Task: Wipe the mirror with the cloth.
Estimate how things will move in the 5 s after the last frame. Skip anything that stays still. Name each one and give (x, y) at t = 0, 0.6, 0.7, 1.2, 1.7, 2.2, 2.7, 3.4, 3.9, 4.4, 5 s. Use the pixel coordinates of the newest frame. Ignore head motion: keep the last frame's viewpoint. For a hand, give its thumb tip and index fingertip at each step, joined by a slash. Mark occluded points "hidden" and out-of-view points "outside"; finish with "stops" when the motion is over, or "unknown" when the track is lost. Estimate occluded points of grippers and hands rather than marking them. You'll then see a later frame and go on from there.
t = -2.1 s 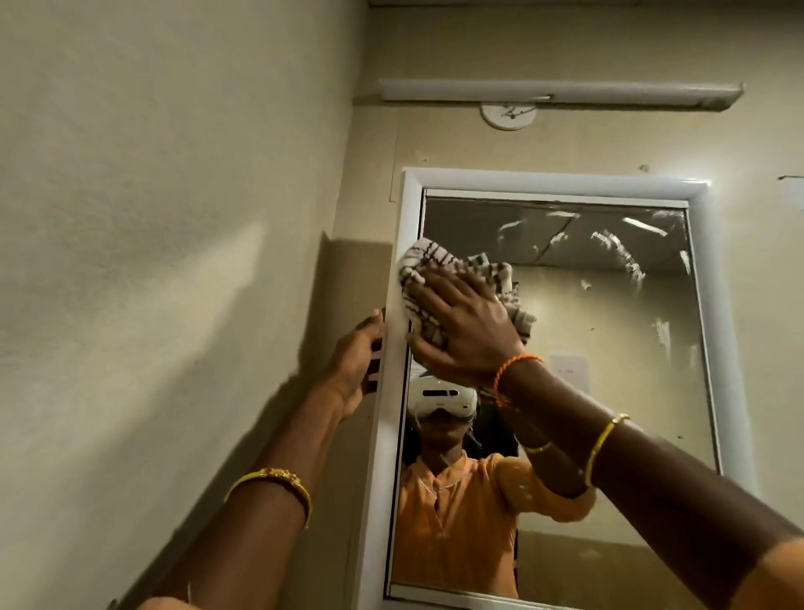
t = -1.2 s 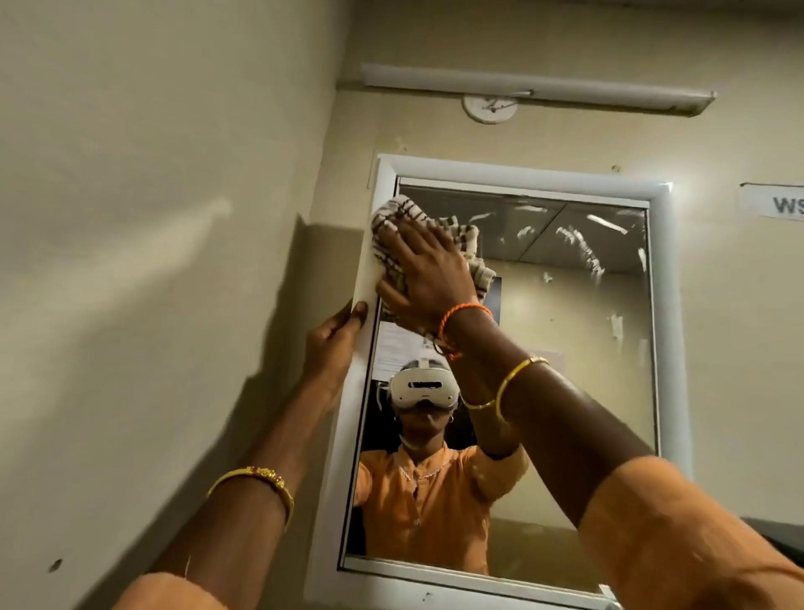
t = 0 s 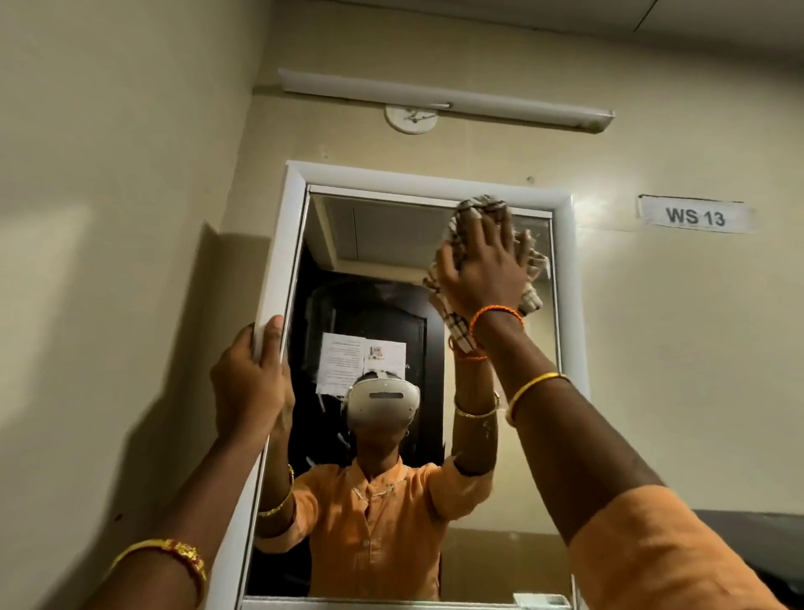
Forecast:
white checkered cloth: (485, 262) (467, 263) (479, 262) (544, 341) (560, 295) (513, 316) (481, 313) (506, 287) (347, 287) (312, 416) (295, 430)
left hand: (275, 319)/(276, 348) (274, 321)/(275, 346) (275, 321)/(276, 348) (274, 319)/(275, 341) (277, 321)/(280, 345) (273, 324)/(278, 349) (269, 323)/(272, 359) (274, 325)/(276, 360) (226, 320)/(258, 361) (245, 317)/(284, 342) (222, 339)/(283, 365)
right hand: (445, 247)/(465, 212) (425, 242)/(444, 215) (443, 240)/(460, 210) (504, 306)/(532, 283) (522, 258)/(539, 238) (474, 282)/(498, 245) (452, 282)/(473, 238) (476, 250)/(520, 219) (305, 258)/(332, 214) (263, 442)/(265, 361) (242, 459)/(245, 378)

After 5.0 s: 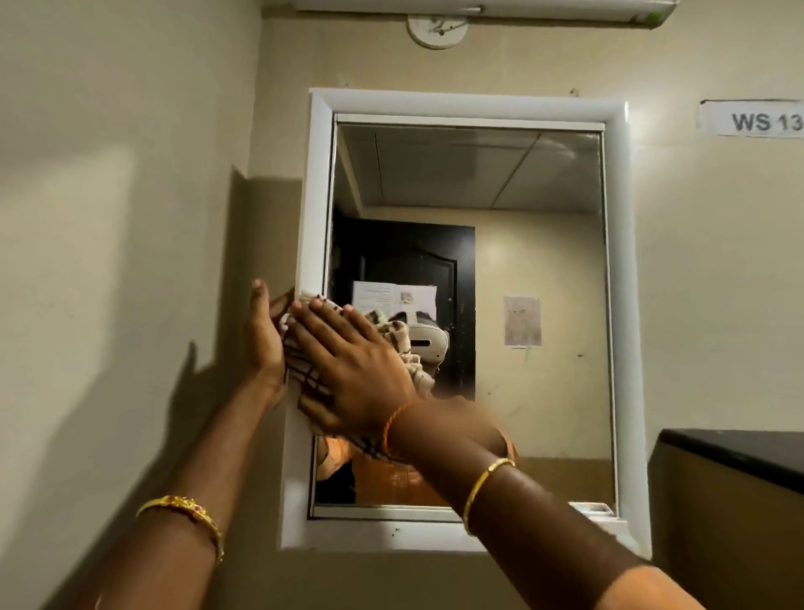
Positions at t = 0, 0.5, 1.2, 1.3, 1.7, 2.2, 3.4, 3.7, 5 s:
white checkered cloth: (345, 365) (396, 279) (396, 302) (410, 306) (585, 317) (590, 383) (477, 370) (354, 319) (349, 512)
left hand: (267, 281)/(328, 304) (308, 311)/(318, 320) (306, 314)/(305, 324) (306, 316)/(307, 328) (306, 321)/(312, 340) (300, 354)/(303, 355) (303, 366)/(305, 351) (297, 366)/(304, 348) (282, 381)/(312, 381)
right hand: (300, 391)/(294, 317) (353, 267)/(380, 204) (349, 295)/(380, 230) (365, 296)/(392, 231) (553, 289)/(587, 236) (554, 347)/(594, 296) (445, 332)/(498, 290) (306, 304)/(341, 247) (295, 514)/(313, 437)

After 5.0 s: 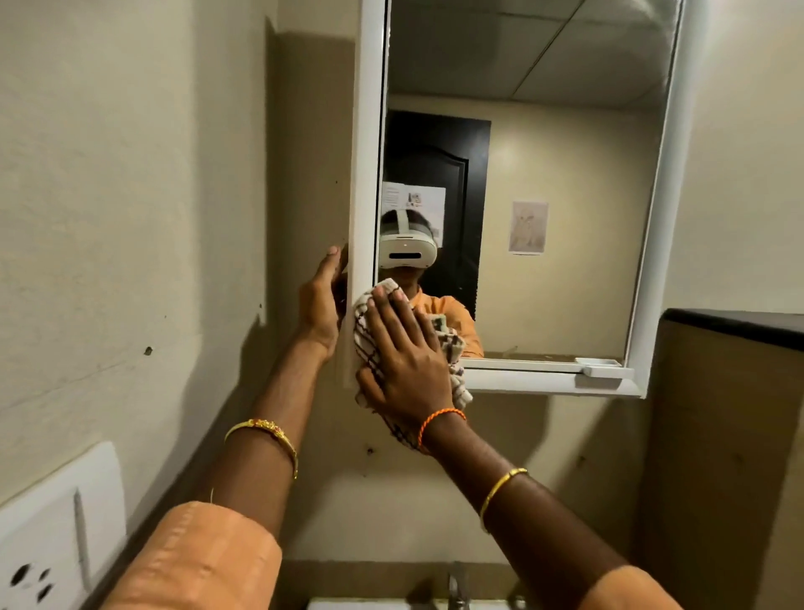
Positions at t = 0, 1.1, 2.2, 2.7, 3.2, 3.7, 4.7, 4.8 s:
white checkered cloth: (407, 358) (460, 367) (708, 413) (660, 424) (627, 249) (595, 374) (432, 402) (408, 415)
left hand: (342, 250)/(364, 254) (359, 303)/(354, 289) (358, 314)/(351, 296) (355, 317)/(347, 303) (354, 323)/(347, 307) (354, 322)/(347, 309) (356, 331)/(353, 317) (356, 330)/(353, 319)
right hand: (361, 359)/(373, 300) (423, 373)/(406, 338) (642, 359)/(627, 359) (618, 355)/(612, 348) (632, 220)/(649, 174) (579, 345)/(622, 318) (381, 423)/(371, 366) (388, 390)/(368, 348)

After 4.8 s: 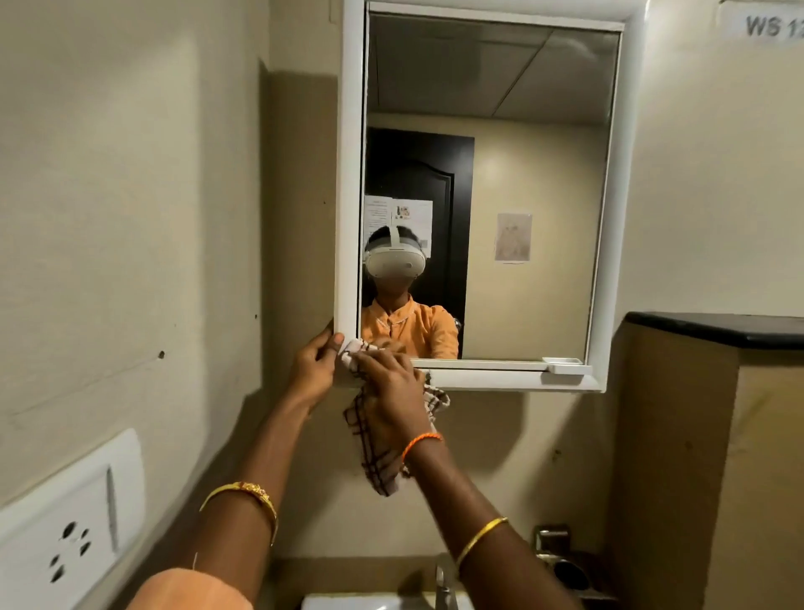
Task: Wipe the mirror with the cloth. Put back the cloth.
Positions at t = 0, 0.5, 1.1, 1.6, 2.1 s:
white checkered cloth: (387, 413) (465, 449) (580, 396) (729, 323) (703, 298)
left hand: (340, 337)/(338, 328) (455, 451)/(465, 448) (565, 378)/(588, 389) (734, 290)/(756, 293) (654, 276)/(701, 290)
right hand: (368, 390)/(350, 353) (464, 382)/(464, 389) (605, 389)/(600, 375) (726, 328)/(691, 277) (759, 300)/(726, 293)

